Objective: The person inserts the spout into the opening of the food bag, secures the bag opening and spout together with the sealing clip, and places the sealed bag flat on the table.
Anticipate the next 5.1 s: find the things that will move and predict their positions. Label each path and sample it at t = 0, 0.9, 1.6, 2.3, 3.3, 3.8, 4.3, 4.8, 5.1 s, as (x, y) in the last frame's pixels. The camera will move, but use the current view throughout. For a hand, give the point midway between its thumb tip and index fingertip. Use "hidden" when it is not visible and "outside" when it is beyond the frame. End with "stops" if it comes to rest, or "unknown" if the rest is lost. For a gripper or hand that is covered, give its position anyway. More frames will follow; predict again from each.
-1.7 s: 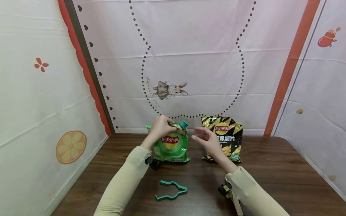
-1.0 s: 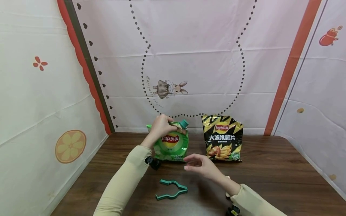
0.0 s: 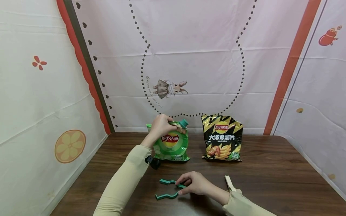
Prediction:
teal sealing clip: (172, 189) (172, 189) (172, 188) (174, 180) (192, 147) (196, 135) (191, 131) (186, 128) (182, 126)
right hand: (175, 189) (179, 194) (178, 189) (181, 181) (199, 150) (203, 141) (198, 137) (192, 134) (190, 132)

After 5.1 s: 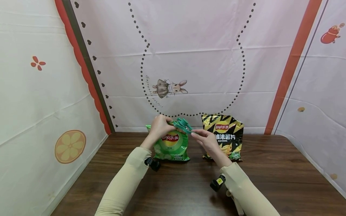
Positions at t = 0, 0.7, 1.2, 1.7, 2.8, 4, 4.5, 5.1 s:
right hand: (190, 132) (186, 130) (185, 128) (184, 128) (183, 128) (181, 126) stops

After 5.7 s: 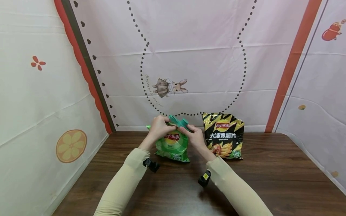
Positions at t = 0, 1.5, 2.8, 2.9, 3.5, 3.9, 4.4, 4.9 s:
green Lay's chip bag: (171, 143) (169, 143) (165, 146) stops
teal sealing clip: (179, 123) (178, 124) (174, 128) (175, 128) (175, 129) (175, 127) (176, 126) (178, 126)
teal capped spout: (184, 122) (183, 125) (180, 127) (180, 127) (180, 129) (180, 127) stops
left hand: (172, 128) (170, 122) (167, 122) (167, 123) (166, 125) (164, 122) (146, 129) (148, 140)
right hand: (179, 125) (181, 130) (178, 132) (178, 132) (178, 134) (179, 132) (179, 131) (177, 139)

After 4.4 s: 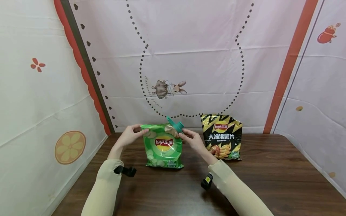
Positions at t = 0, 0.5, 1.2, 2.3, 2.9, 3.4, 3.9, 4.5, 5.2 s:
green Lay's chip bag: (164, 146) (162, 148) (161, 154) stops
teal sealing clip: (175, 127) (176, 127) (176, 140) stops
teal capped spout: (179, 126) (179, 125) (178, 140) stops
left hand: (145, 130) (147, 141) (144, 147) (150, 139) (171, 142) (184, 147) (191, 151) (198, 155) (197, 155)
right hand: (178, 132) (176, 140) (177, 150) (184, 150) (200, 152) (218, 160) (231, 173) (232, 187) (229, 190)

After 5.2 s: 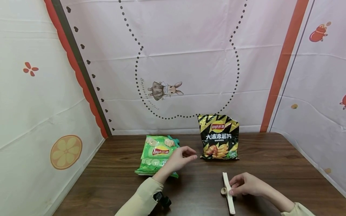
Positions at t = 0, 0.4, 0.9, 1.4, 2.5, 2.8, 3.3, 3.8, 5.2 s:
beige sealing clip: (228, 192) (227, 191) (223, 180) (218, 169) (207, 158) (207, 158) (207, 153) (209, 153) (211, 158)
beige capped spout: (226, 191) (225, 190) (221, 179) (216, 169) (208, 159) (209, 158) (209, 150) (212, 149) (215, 154)
left hand: (194, 155) (195, 156) (195, 156) (195, 155) (197, 148) (197, 150) (194, 146) (195, 149) (196, 152)
right hand: (228, 190) (227, 190) (222, 180) (216, 168) (206, 159) (206, 159) (209, 151) (213, 149) (212, 153)

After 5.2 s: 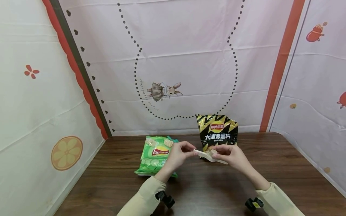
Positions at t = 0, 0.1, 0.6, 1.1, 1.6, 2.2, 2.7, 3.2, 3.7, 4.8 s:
beige sealing clip: (209, 157) (209, 157) (208, 156) (209, 157) (209, 158) (209, 158) (210, 159) (210, 160) (213, 166) (215, 175)
beige capped spout: (212, 154) (213, 154) (212, 153) (212, 153) (213, 154) (212, 154) (213, 155) (214, 156) (214, 158) (220, 157)
left hand: (195, 152) (195, 152) (194, 152) (194, 153) (195, 155) (194, 153) (196, 157) (198, 161) (197, 163) (199, 175)
right hand: (211, 153) (211, 153) (209, 153) (210, 153) (210, 154) (210, 154) (210, 154) (212, 155) (212, 155) (220, 153)

